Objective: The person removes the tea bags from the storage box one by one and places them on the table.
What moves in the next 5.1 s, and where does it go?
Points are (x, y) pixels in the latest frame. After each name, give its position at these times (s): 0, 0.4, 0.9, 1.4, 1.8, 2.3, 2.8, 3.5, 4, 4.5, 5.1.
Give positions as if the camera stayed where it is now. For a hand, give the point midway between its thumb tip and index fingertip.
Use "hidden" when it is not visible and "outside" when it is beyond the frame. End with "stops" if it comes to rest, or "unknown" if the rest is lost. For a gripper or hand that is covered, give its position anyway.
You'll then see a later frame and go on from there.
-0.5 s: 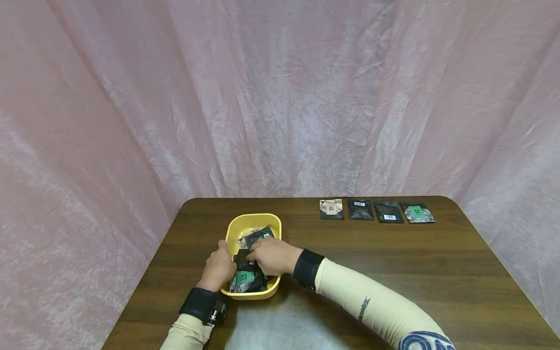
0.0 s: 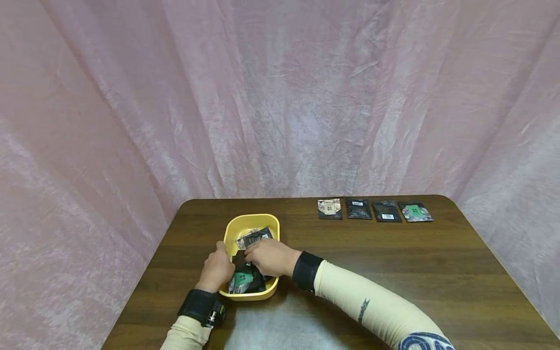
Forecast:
black tea bag with barcode: hidden hidden (254, 242) (253, 239) (250, 237) (283, 219) (306, 231) (324, 235) (328, 228) stops
right hand: (247, 262) (246, 261) (246, 258) (249, 252) (256, 240) (284, 222) (307, 233) (323, 244) (324, 238) stops

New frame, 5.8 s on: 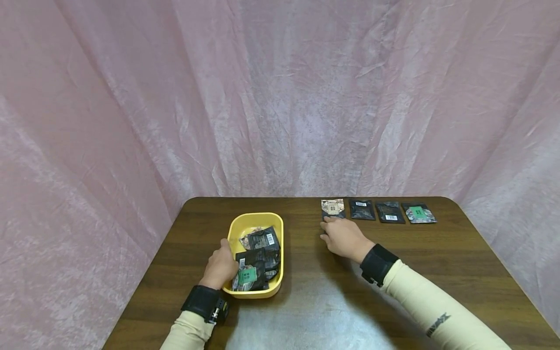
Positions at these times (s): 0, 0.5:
right hand: (318, 229) (292, 226)

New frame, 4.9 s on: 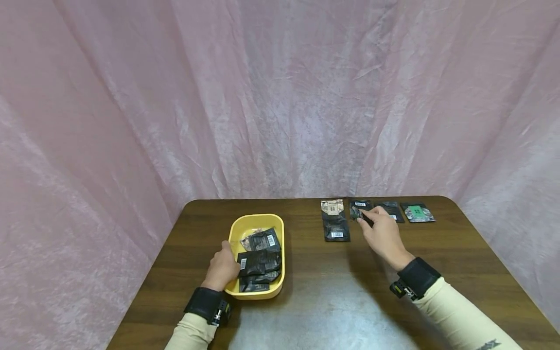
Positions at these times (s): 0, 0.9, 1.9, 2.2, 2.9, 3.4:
black tea bag with green label: (361, 215) (359, 233) (363, 228) (363, 227) (370, 230) (370, 230)
right hand: (356, 215) (360, 239) (353, 233) (354, 231) (332, 223) (294, 221)

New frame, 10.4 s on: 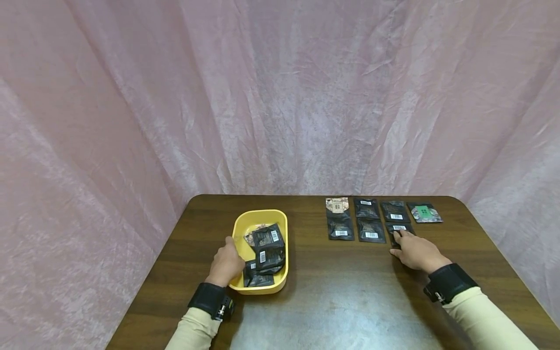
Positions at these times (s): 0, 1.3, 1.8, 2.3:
right hand: (389, 242) (380, 234) (347, 223) (294, 228)

